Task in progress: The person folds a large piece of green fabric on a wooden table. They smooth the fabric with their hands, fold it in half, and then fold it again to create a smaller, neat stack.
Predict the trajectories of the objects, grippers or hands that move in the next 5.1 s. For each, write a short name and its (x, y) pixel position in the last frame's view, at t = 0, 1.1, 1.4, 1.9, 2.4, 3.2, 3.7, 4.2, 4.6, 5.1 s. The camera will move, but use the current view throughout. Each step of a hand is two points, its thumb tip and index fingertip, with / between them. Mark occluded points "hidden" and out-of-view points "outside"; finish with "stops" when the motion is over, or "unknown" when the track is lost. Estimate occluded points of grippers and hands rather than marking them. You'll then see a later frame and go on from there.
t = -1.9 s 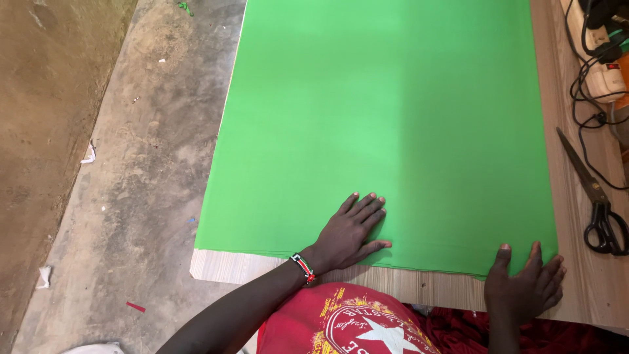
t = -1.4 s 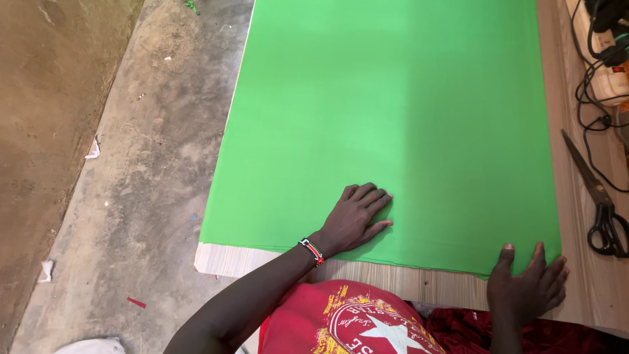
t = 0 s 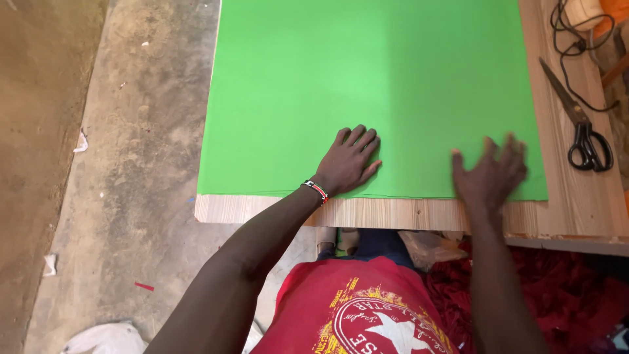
left hand: (380, 160)/(375, 139) (385, 227)/(370, 190) (314, 196)/(297, 166) (279, 198)/(266, 174) (274, 199)/(265, 168) (267, 222)/(258, 191) (213, 239)/(204, 211) (201, 202)/(189, 172) (209, 143)/(193, 123) (203, 148)/(196, 141)
right hand: (458, 153)/(492, 144) (388, 160)/(408, 135) (387, 158)/(408, 134) unknown

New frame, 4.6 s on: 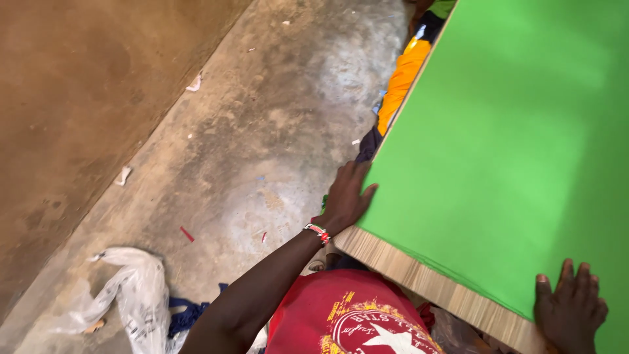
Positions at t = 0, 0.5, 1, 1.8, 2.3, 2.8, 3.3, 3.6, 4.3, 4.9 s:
large green fabric sheet: hidden hidden hidden hidden hidden hidden outside outside (299, 44) (268, 34)
left hand: (376, 186)/(371, 162) (370, 189)/(363, 178) (267, 185)/(273, 170) (219, 187)/(222, 185) (230, 175)/(235, 173) (224, 178)/(229, 176) (224, 131)/(228, 127) (256, 65)/(273, 72) (240, 154)/(238, 147) (234, 107)/(213, 121)
right hand: (546, 276)/(574, 263) (514, 253)/(544, 252) (347, 144)/(380, 134) (336, 179)/(372, 157) (339, 179)/(374, 157) (340, 182)/(380, 157) (332, 117)/(355, 115) (253, 47)/(278, 27) (273, 140)/(285, 122) (229, 163)/(233, 147)

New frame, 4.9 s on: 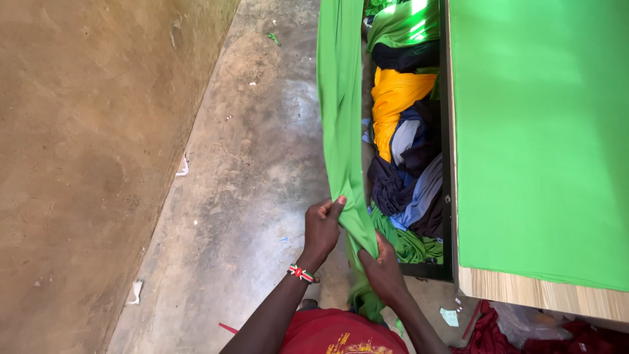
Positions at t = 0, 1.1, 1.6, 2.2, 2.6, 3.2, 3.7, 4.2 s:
large green fabric sheet: (342, 118) (366, 116) (389, 101) (390, 100) (338, 126) (335, 171) (379, 177) (409, 220)
left hand: (344, 197)/(328, 217) (346, 172)/(346, 178) (376, 128)/(373, 139) (387, 215)/(390, 225) (294, 260)/(287, 249) (230, 283)/(232, 275) (385, 272)/(357, 274) (407, 268)/(398, 252)
right hand: (362, 253)/(352, 235) (360, 253)/(358, 248) (390, 219)/(378, 218) (423, 211)/(414, 211) (382, 245)/(390, 254) (414, 301)/(407, 298) (382, 342)/(392, 309) outside

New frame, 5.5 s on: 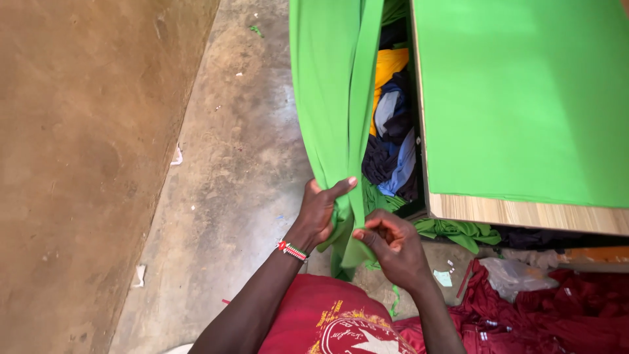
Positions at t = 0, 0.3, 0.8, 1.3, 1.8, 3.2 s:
large green fabric sheet: (334, 98) (335, 97) (336, 115) (336, 121) (335, 115) (316, 115)
left hand: (361, 177)/(354, 172) (326, 187)/(323, 185) (350, 194)/(344, 190) (344, 206)/(335, 205) (334, 205)/(338, 201) (315, 221)/(323, 223)
right hand: (358, 232)/(368, 231) (340, 236)/(350, 239) (359, 211)/(366, 210) (351, 212)/(354, 205) (337, 217)/(342, 208) (317, 237)/(320, 237)

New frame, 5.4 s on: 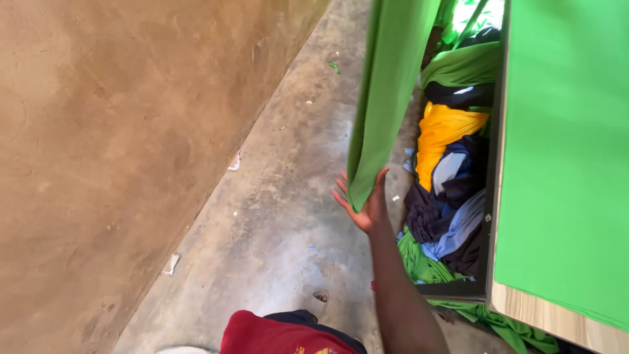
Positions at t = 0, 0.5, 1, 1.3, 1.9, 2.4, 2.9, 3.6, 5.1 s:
large green fabric sheet: (388, 79) (329, 56) (434, 111) (555, 159) outside outside outside outside outside
right hand: (378, 167)/(353, 169) (370, 171)/(359, 170) outside outside outside outside outside outside outside

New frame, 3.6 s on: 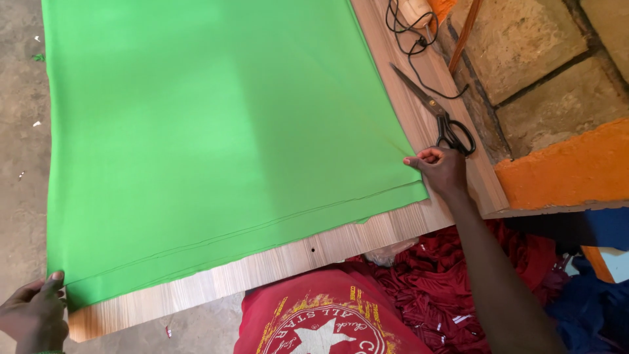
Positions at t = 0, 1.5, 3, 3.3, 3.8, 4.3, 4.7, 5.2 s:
large green fabric sheet: (216, 118) (235, 146) (233, 150) (228, 150) (233, 149) (232, 146) (234, 143) (232, 130)
left hand: (58, 266)/(50, 278) (64, 287)/(57, 293) (65, 298)/(60, 298) (67, 297)/(59, 297) (59, 302)/(64, 296) (60, 306)/(62, 299) (66, 300)/(70, 297) (66, 307)/(57, 294)
right hand: (406, 160)/(417, 163) (416, 184)/(424, 183) (417, 185)/(425, 187) (417, 186)/(424, 188) (418, 187)/(424, 188) (422, 187)/(428, 186) (422, 189)/(429, 190) (422, 190)/(431, 193)

